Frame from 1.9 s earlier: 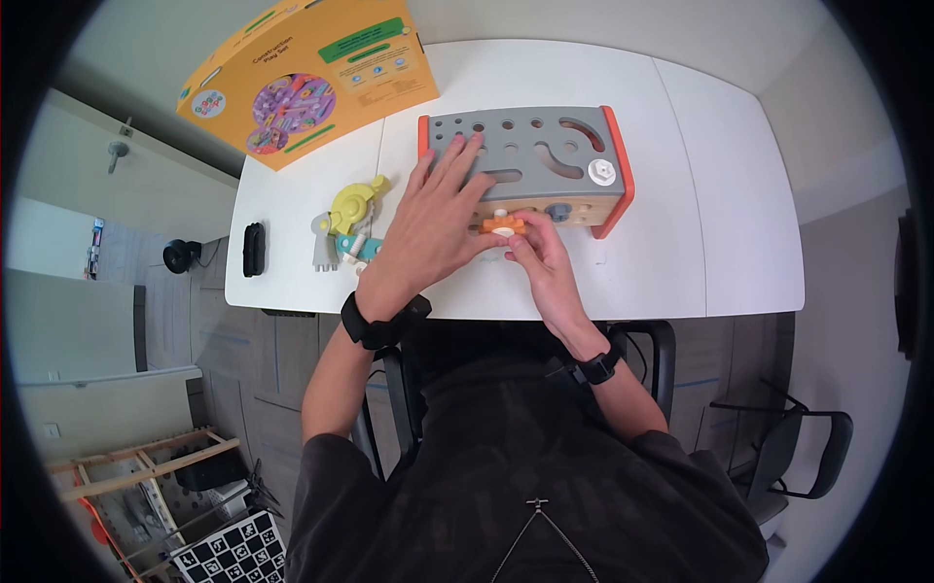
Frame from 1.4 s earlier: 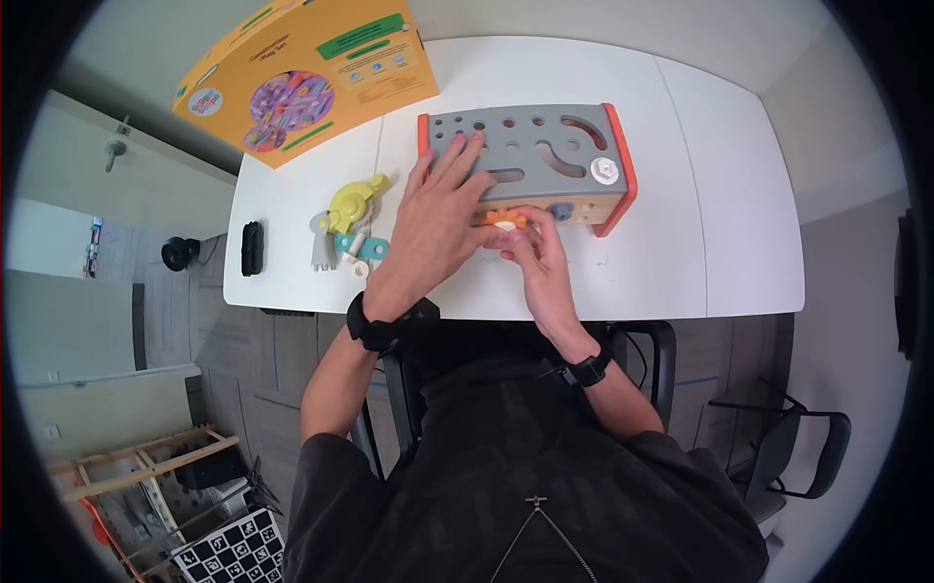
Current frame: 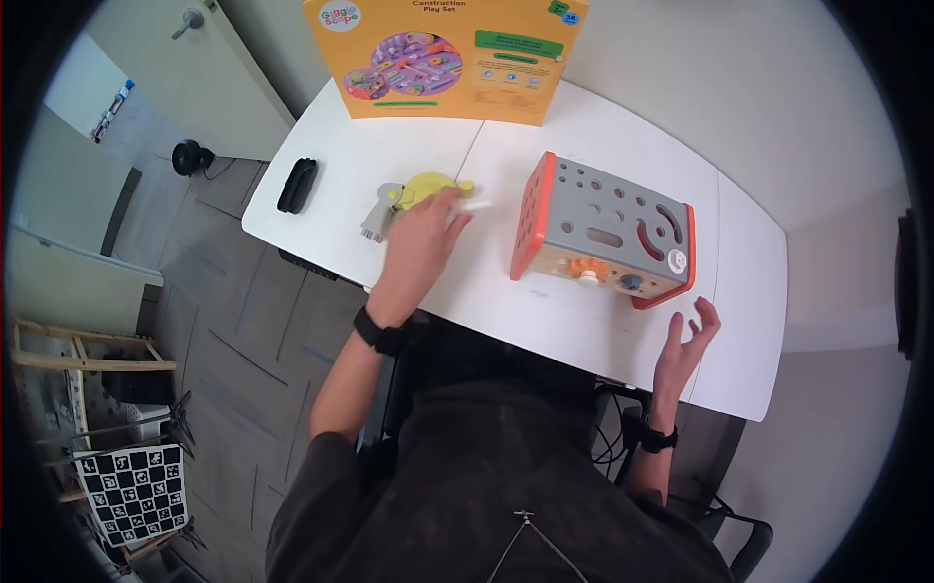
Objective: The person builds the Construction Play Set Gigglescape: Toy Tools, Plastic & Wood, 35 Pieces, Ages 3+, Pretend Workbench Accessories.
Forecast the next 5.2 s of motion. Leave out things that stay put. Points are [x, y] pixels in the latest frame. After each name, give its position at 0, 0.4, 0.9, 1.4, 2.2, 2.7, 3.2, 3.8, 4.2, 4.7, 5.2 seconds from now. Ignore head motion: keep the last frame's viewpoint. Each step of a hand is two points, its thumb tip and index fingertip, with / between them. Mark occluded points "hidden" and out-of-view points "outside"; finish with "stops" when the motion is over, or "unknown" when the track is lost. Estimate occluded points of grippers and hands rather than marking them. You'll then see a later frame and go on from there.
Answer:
wooden toy workbench with orange ends: [606, 229] [606, 228] [607, 231] [622, 252] [595, 300] [593, 288] [593, 278] [600, 276] [604, 277] [586, 278] [590, 279]
orange gear with white bolt: [588, 270] [588, 270] [588, 270] [624, 222] [569, 231] [565, 224] [563, 218] [564, 242] stops
white toy bolt: [474, 206] [521, 177] [533, 181] hidden hidden hidden hidden [536, 287] [542, 287] [527, 291] [523, 297]
white toy nut: [416, 256] [416, 256] [416, 256] [416, 256] [416, 256] [427, 240] [576, 270] [574, 285] [564, 292] [546, 296] [529, 289]
left hand: [466, 217]/[456, 196] [515, 182]/[509, 162] [517, 159]/[525, 148] [536, 190]/[539, 192] [464, 258]/[444, 247] [442, 251]/[424, 235] [566, 286]/[583, 256] [564, 305]/[582, 275] [569, 293]/[595, 227] [536, 250]/[511, 217] [533, 256]/[509, 220]
right hand: [679, 316]/[701, 299] [644, 312]/[669, 294] [633, 303]/[636, 292] [702, 295]/[697, 283] [680, 282]/[679, 268] [674, 282]/[669, 268] [671, 283]/[672, 266] [590, 285]/[570, 288] [569, 298]/[563, 298] [551, 305]/[557, 296] [530, 297]/[537, 292]

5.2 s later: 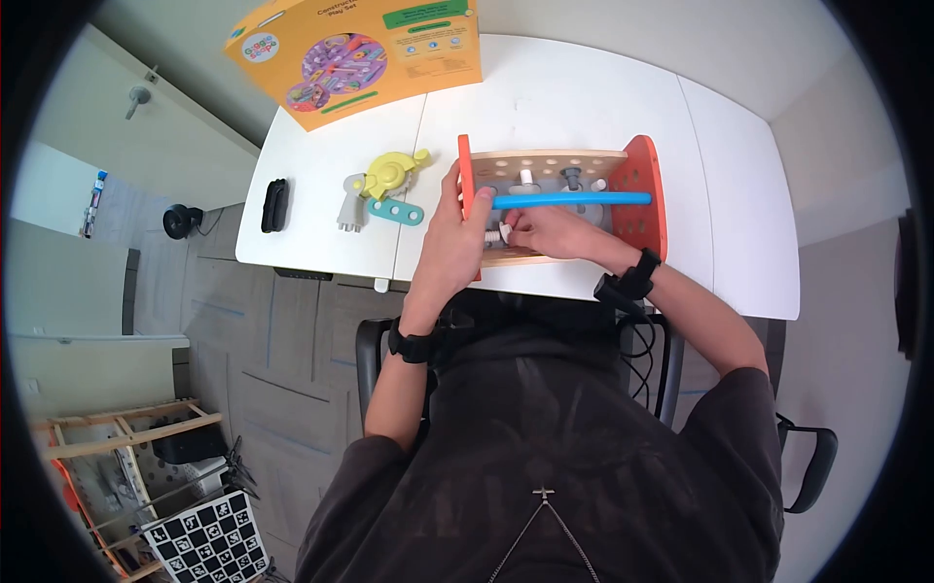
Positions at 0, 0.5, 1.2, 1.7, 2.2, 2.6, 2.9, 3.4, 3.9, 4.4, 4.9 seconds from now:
right hand: [508, 239]/[514, 233] [496, 241]/[501, 237] [493, 236]/[499, 245] [488, 223]/[484, 222] [497, 229]/[488, 229] [492, 228]/[495, 230] [494, 230]/[497, 234] [497, 225]/[495, 230] [495, 234]/[492, 232] stops

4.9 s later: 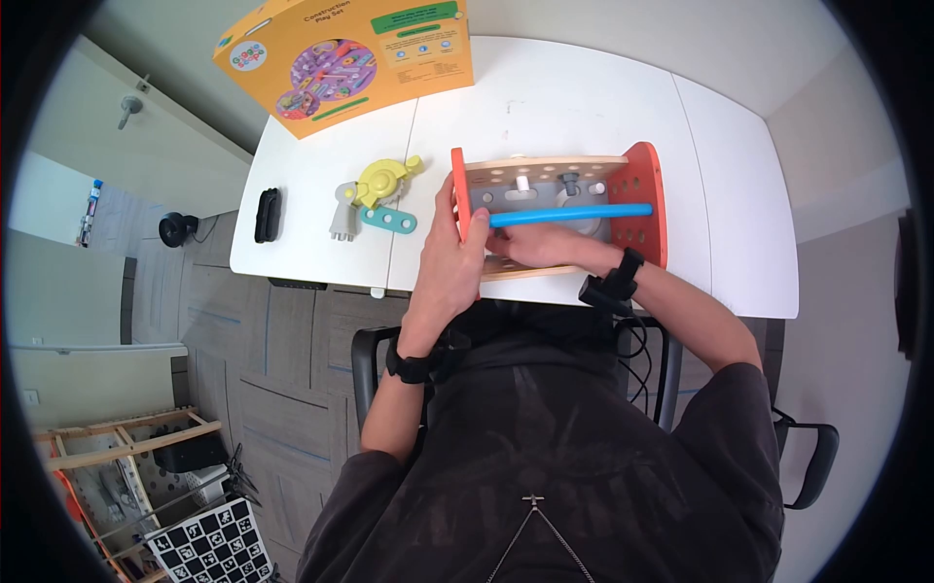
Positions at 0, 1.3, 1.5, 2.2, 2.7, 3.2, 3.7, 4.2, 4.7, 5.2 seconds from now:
wooden toy workbench with orange ends: [559, 213] [558, 213] [558, 213] [558, 214] [558, 214] [558, 213] [563, 215] [573, 222] [593, 189] [590, 172]
orange gear with white bolt: [522, 182] [522, 182] [522, 182] [522, 182] [522, 182] [522, 182] [522, 182] [535, 160] [558, 140] [554, 128]
white toy bolt: hidden hidden hidden hidden [493, 256] hidden hidden hidden [506, 193] [504, 176]
white toy nut: hidden hidden hidden hidden hidden hidden hidden hidden [501, 192] [500, 171]
right hand: [485, 241]/[485, 238] [481, 232]/[476, 232] [481, 234]/[478, 234] [478, 232]/[477, 235] [479, 238]/[483, 243] [483, 243]/[481, 242] [483, 239]/[482, 240] [687, 230]/[688, 197] [690, 205]/[667, 213] [675, 186]/[654, 187]

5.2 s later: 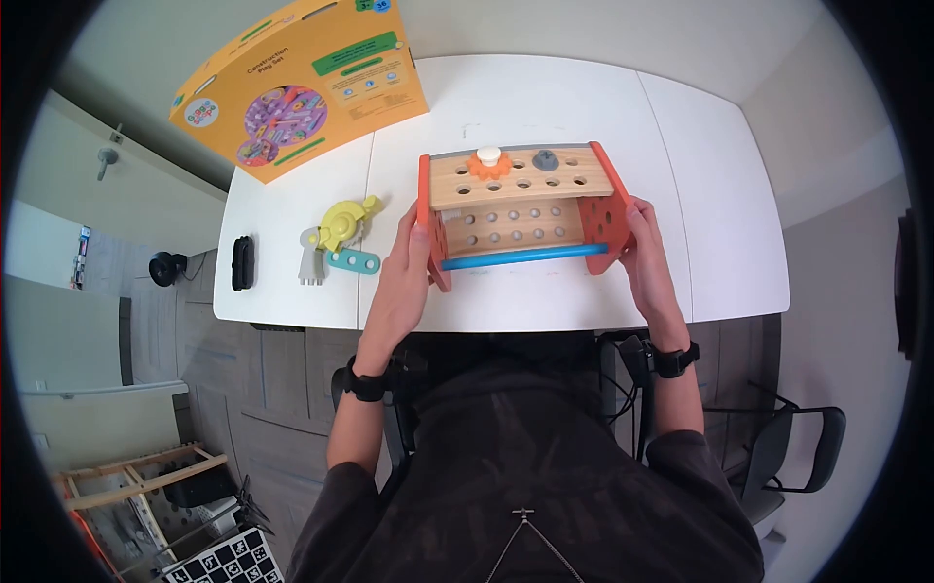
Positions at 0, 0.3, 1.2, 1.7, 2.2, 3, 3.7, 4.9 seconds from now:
wooden toy workbench with orange ends: [522, 210] [519, 192] [506, 204] stops
orange gear with white bolt: [489, 162] [487, 142] [484, 260] [464, 270] stops
white toy bolt: [451, 213] [451, 196] [414, 193] [396, 192] stops
yellow-green toy saw with gray mount: [337, 227] [337, 227] [337, 227] [339, 226] [332, 136] [419, 156] [424, 175] [424, 170]
teal three-hole strip: [353, 261] [353, 261] [353, 261] [353, 261] [353, 261] [353, 261] [353, 261] [435, 228]
left hand: [419, 223]/[422, 202] [420, 194]/[423, 175] [433, 287]/[414, 246] [325, 263]/[302, 229] [346, 190]/[324, 155] [422, 167]/[408, 107] [421, 185]/[409, 114] [412, 247]/[417, 210]
right hand: [633, 202]/[613, 202] [624, 184]/[597, 183] [587, 260]/[583, 237] [605, 258]/[607, 216] [634, 220]/[631, 174] [485, 142]/[456, 119] [486, 159]/[436, 116] [471, 236]/[471, 211]

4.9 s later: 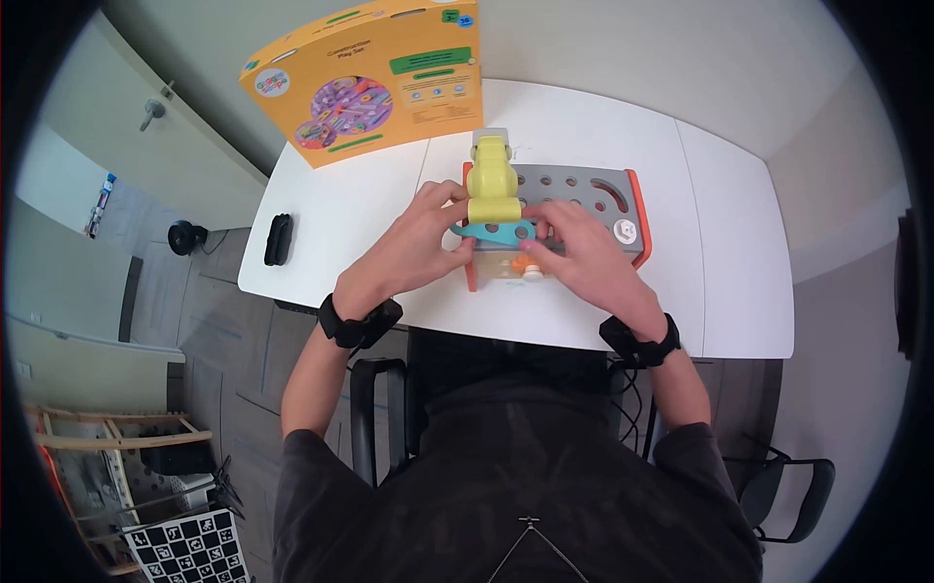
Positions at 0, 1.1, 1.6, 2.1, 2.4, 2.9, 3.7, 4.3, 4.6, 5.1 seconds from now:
yellow-green toy saw with gray mount: [492, 176] [492, 190] [495, 201] [494, 179] [494, 188] [495, 197] [494, 201] [495, 182] [496, 180] [496, 201]
left hand: [469, 244]/[479, 212] [486, 259]/[485, 235] [485, 281]/[485, 261] [476, 231]/[481, 192] [476, 252]/[483, 218] [474, 264]/[482, 232] [484, 278]/[486, 256] [466, 236]/[475, 204] [462, 231]/[474, 200] [482, 285]/[488, 252]

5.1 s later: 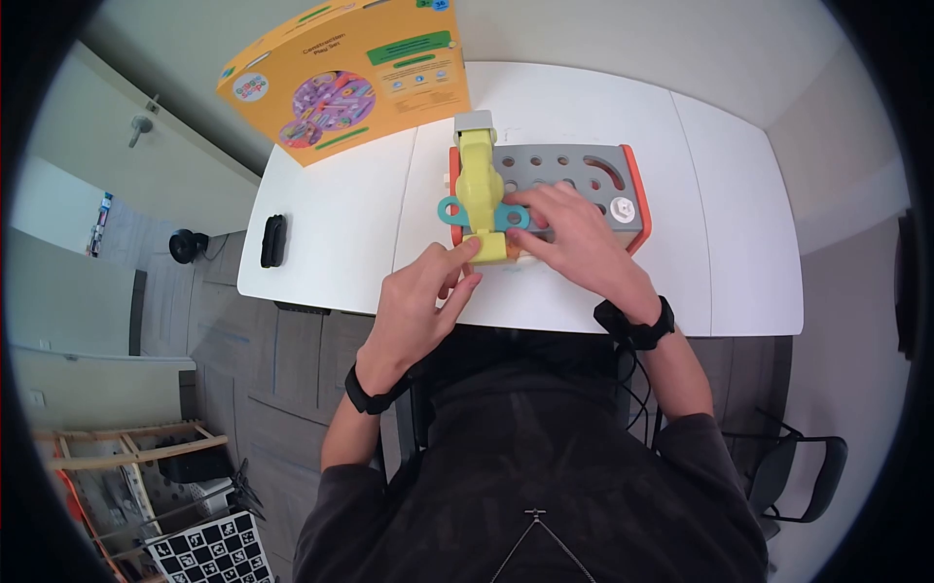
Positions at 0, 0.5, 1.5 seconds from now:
yellow-green toy saw with gray mount: [480, 187] [474, 165] [477, 181]
left hand: [472, 274]/[475, 240] [460, 218]/[456, 182] [457, 256]/[461, 222]

